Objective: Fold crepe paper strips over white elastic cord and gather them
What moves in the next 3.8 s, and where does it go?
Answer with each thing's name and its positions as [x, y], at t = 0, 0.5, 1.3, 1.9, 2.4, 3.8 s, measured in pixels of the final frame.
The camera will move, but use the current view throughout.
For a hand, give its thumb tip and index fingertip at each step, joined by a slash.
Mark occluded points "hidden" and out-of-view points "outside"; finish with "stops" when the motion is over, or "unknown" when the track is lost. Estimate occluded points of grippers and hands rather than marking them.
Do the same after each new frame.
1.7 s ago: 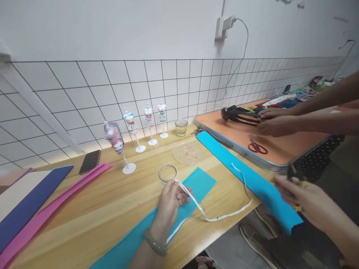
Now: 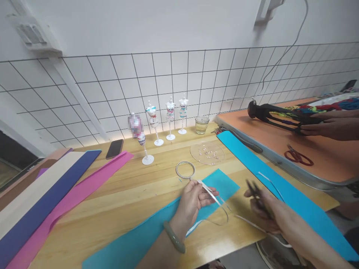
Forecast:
yellow and black thread snips: [260, 201] [227, 213] [224, 215] [221, 211] stops
left hand: [204, 184]/[203, 186] [204, 181]/[204, 187] [209, 184]/[206, 189] [210, 186]/[208, 191] stops
right hand: [259, 191]/[249, 199] [226, 204]/[230, 224] [216, 197]/[222, 221] [215, 195]/[224, 216] [215, 194]/[221, 214] [217, 197]/[228, 219]

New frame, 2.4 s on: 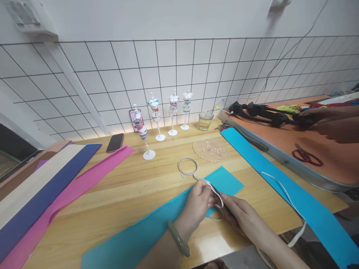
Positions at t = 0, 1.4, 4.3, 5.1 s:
thin white tape roll with trailing strip: [187, 166] [187, 166] hidden [263, 162]
yellow and black thread snips: [226, 208] [227, 209] [263, 178] [263, 178]
left hand: [216, 183]/[212, 189] [216, 186]/[212, 188] [208, 176]/[210, 179] [196, 171]/[198, 173]
right hand: [220, 193]/[226, 213] [223, 195]/[233, 219] unknown

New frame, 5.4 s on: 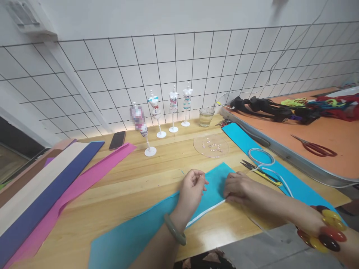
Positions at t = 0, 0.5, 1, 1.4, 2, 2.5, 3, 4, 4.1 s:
left hand: [204, 175]/[205, 177] [207, 190]/[210, 187] [192, 222]/[194, 223] [188, 226]/[193, 219] [185, 229]/[188, 227] [186, 232]/[186, 235] stops

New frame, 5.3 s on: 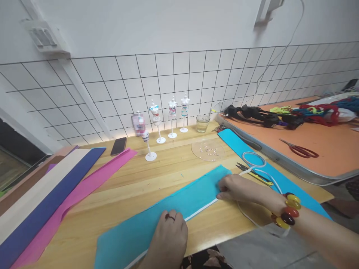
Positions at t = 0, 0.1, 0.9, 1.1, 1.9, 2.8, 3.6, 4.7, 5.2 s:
left hand: [181, 230]/[181, 228] [182, 233]/[180, 227] [213, 211]/[213, 200] [210, 211]/[211, 201] [205, 209]/[209, 202] [215, 194]/[226, 195] [217, 190]/[220, 188] [221, 198]/[219, 195] [217, 197]/[229, 195]
right hand: [219, 197]/[227, 198] [220, 196]/[228, 199] [226, 184]/[221, 181] [229, 186]/[226, 185] [233, 188]/[237, 190] unknown

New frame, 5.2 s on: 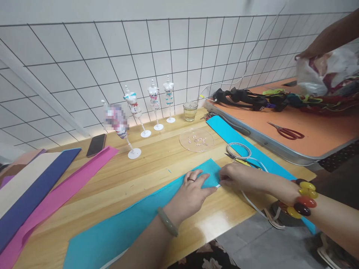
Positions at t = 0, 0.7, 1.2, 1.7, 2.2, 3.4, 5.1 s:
left hand: [207, 193]/[218, 189] [206, 193]/[218, 192] [206, 193]/[218, 191] [207, 193]/[218, 191] [207, 193]/[218, 191] [207, 193]/[218, 191] outside
right hand: [225, 181]/[226, 186] [225, 173]/[223, 173] [240, 146]/[237, 148] unknown

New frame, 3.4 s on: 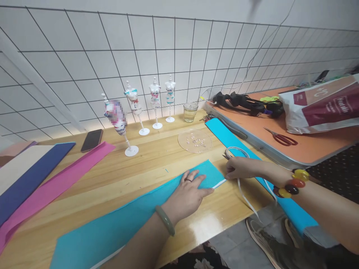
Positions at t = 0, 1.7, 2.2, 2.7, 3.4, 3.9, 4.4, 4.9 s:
turquoise crepe paper strip: [144, 217] [149, 215] [156, 212] [148, 213] [125, 196] [125, 197] [121, 199] [115, 201]
thin white tape roll with trailing strip: [237, 154] hidden hidden [240, 159] [228, 157] stops
left hand: [203, 194]/[215, 192] outside outside outside [27, 243]/[28, 239] [23, 252]/[14, 246] unknown

